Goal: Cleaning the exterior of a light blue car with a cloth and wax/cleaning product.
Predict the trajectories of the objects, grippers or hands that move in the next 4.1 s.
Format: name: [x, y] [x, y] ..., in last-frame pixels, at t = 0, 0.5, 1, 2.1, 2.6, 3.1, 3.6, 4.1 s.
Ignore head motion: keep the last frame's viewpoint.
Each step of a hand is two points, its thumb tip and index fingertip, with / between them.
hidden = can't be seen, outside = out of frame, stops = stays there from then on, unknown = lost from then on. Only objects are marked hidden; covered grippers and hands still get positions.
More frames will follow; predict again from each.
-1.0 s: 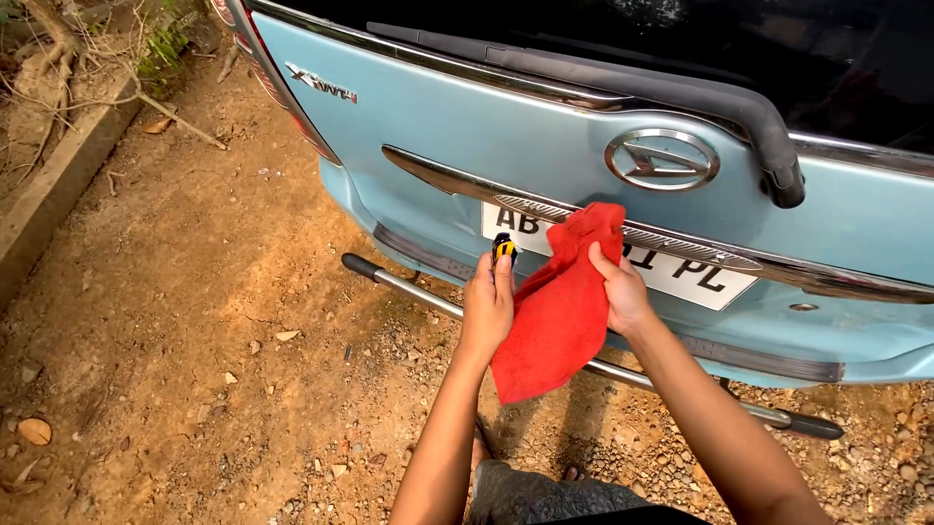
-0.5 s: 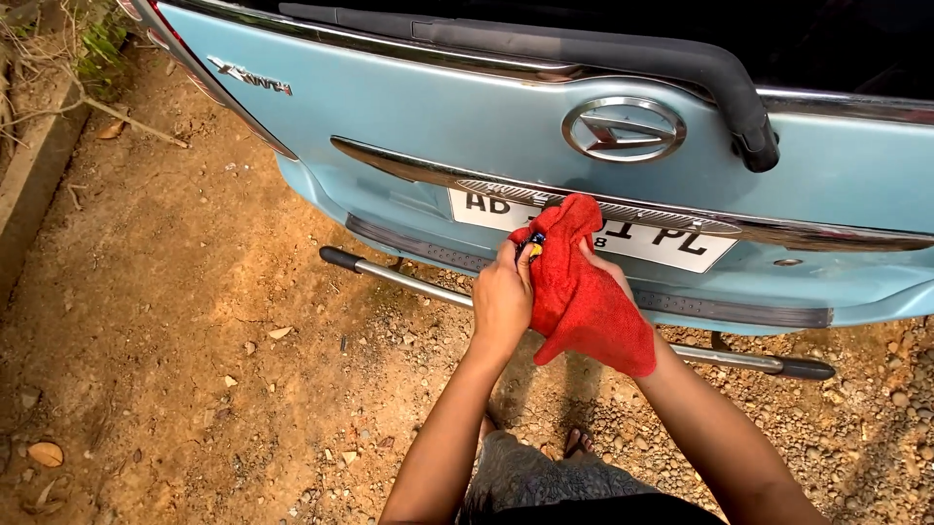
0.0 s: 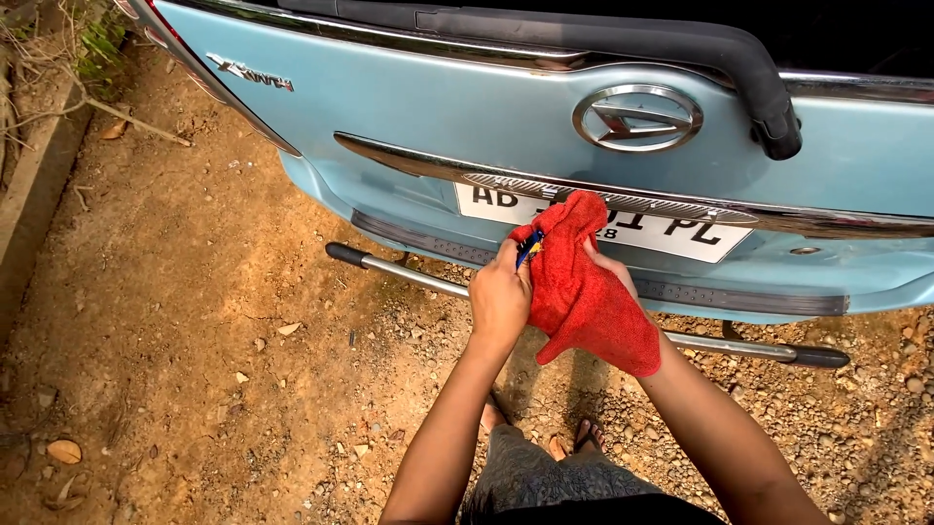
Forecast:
red cloth: [582, 289] [619, 305] [784, 192] outside outside [838, 276] [798, 288] [724, 274]
small blue and yellow wax packet: [528, 246] [547, 255] [628, 263] [718, 259] [760, 273] [741, 295] [686, 299] [542, 293]
left hand: [524, 256]/[517, 247] [545, 261]/[537, 265] [625, 264]/[629, 232] [711, 251]/[737, 219] [751, 265]/[781, 236] [735, 282]/[762, 256] [676, 289]/[696, 263] [540, 287]/[538, 266]
right hand: [586, 241]/[555, 239] [637, 250]/[592, 254] [704, 210]/[717, 165] outside outside [919, 253]/[928, 253] [864, 270]/[852, 271] [786, 268]/[758, 260]

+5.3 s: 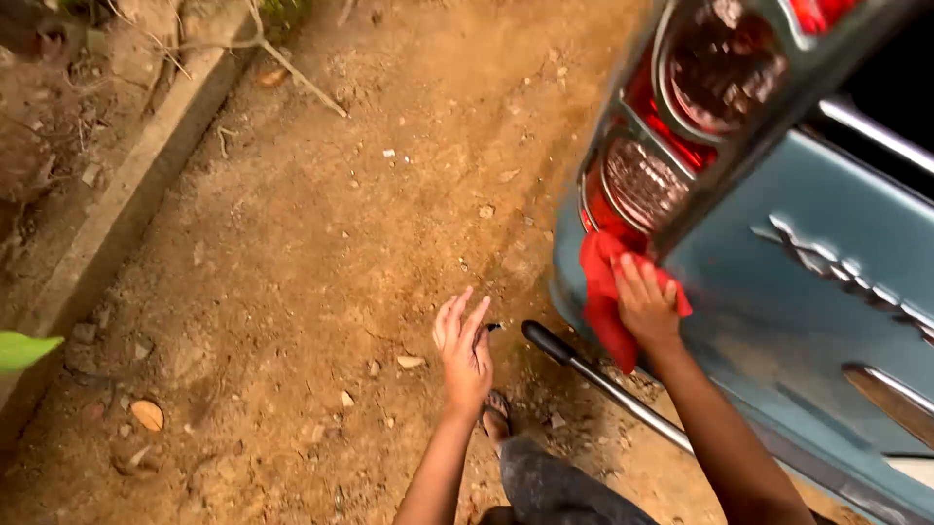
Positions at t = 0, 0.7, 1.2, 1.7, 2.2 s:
red cloth: [619, 292] [533, 133] outside outside outside
small blue and yellow wax packet: [487, 330] [410, 167] outside outside outside
left hand: [479, 329]/[483, 302] [406, 160]/[415, 143] outside outside outside
right hand: [626, 284]/[620, 256] [536, 135]/[522, 108] outside outside outside

